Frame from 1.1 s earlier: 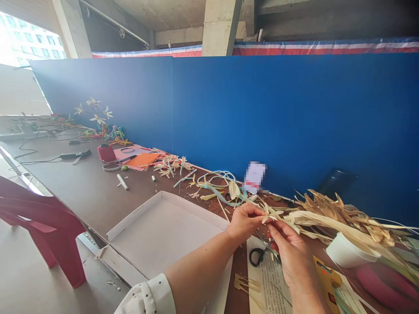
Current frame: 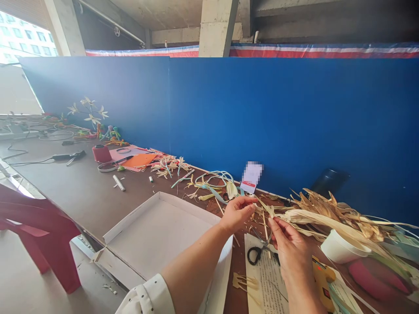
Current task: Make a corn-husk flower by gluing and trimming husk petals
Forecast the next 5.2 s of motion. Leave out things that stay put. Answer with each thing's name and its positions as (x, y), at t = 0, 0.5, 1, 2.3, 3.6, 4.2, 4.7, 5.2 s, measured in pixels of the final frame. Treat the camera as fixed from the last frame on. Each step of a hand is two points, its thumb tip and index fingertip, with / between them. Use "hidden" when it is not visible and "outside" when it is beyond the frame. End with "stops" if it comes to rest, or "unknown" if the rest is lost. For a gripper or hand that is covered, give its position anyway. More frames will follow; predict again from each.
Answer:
small corn-husk flower on a thin stem: (269, 211) (260, 215) (260, 216) stops
left hand: (257, 204)/(257, 201) (259, 206)/(254, 210) (260, 210)/(252, 213) (262, 210)/(254, 214) (259, 209)/(250, 213) (260, 210)/(252, 214) (259, 209)/(251, 213) (250, 195)/(250, 206)
right hand: (270, 220)/(271, 217) (263, 223)/(260, 219) (259, 224)/(257, 217) (256, 223)/(257, 220) (256, 222)/(258, 224) (255, 223)/(258, 225) (256, 223)/(258, 224) (260, 222)/(262, 222)

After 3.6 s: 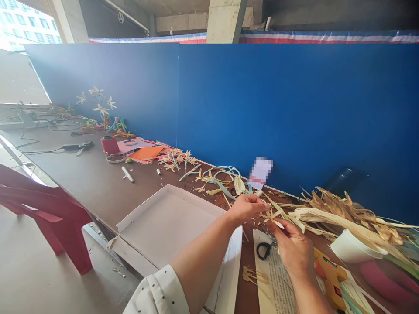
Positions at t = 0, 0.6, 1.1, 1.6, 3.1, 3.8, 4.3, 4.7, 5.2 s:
small corn-husk flower on a thin stem: (271, 215) (272, 216) (270, 216) (274, 216) (272, 216) (278, 208) (276, 208) (277, 206) (272, 201)
black-handled scissors: (267, 248) (267, 248) (267, 248) (267, 248) (267, 248) (267, 248) (267, 248) (267, 248) (282, 241)
left hand: (273, 206)/(262, 209) (273, 207)/(263, 210) (272, 206)/(263, 209) (263, 192)/(261, 202) (273, 202)/(266, 208) (282, 215)/(279, 212) (281, 212)/(274, 210) (282, 212)/(273, 210) (276, 204)/(269, 204)
right hand: (269, 219)/(269, 220) (268, 220)/(270, 221) (269, 220)/(270, 220) (274, 219)/(274, 219) (272, 219)/(272, 220) (278, 212)/(277, 210) (288, 232)/(287, 231) (296, 261)/(289, 255) (291, 253)/(282, 241)

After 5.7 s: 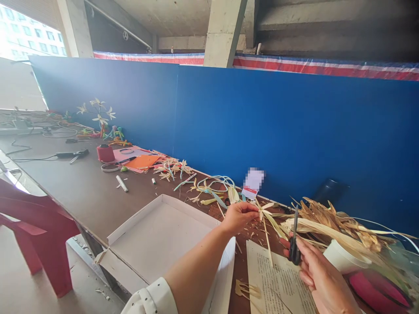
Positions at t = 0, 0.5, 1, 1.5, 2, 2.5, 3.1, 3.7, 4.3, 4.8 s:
black-handled scissors: (282, 249) (301, 248) (282, 242) (276, 238) (282, 247) (280, 248) (280, 249) stops
left hand: (263, 213)/(259, 213) (260, 214)/(258, 214) (259, 214)/(258, 215) (257, 214)/(258, 212) (255, 212)/(255, 209) stops

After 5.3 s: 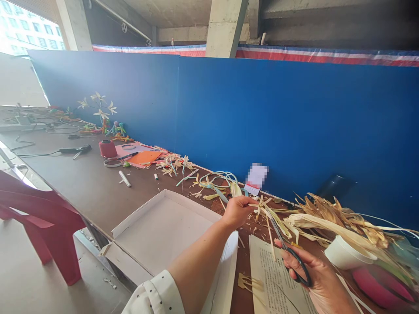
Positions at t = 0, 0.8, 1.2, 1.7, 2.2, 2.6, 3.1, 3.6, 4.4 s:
black-handled scissors: (285, 248) (275, 251) (272, 252) (272, 250) (281, 230) (278, 231) stops
left hand: (256, 207)/(258, 204) (254, 206)/(255, 204) (257, 210)/(258, 207) (258, 210)/(257, 209) (258, 210)/(258, 210) (257, 210)/(257, 210) (260, 212)/(259, 212) (260, 213)/(258, 213) (263, 216)/(260, 216)

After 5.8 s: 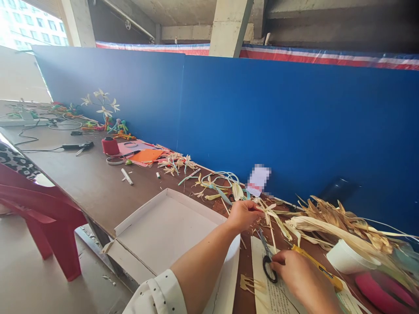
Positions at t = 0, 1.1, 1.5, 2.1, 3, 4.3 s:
small corn-husk flower on a thin stem: (267, 210) (264, 206) (265, 209) (266, 211) (264, 211) (262, 202)
left hand: (263, 214)/(262, 215) (268, 212)/(261, 212) (270, 214)/(263, 215) (270, 218)/(259, 212) (268, 215)/(257, 210) (257, 205)/(258, 203)

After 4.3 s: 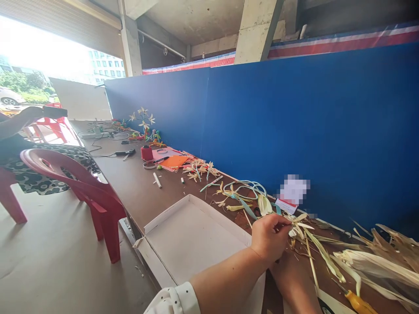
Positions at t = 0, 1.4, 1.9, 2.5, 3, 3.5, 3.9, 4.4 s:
small corn-husk flower on a thin stem: (297, 223) (287, 214) (286, 215) (264, 196) (292, 217) (293, 223) (291, 224) (265, 205)
husk flower sprig wrapped in light blue tape: (241, 201) hidden (233, 197) (273, 192) (310, 210) (325, 221) (330, 233) (322, 235)
left hand: (289, 226)/(291, 223) (275, 212)/(281, 212) (276, 212)/(281, 213) (262, 200)/(262, 200) (293, 220)/(285, 221) (301, 231)/(287, 228) (295, 225)/(282, 223) (270, 209)/(265, 209)

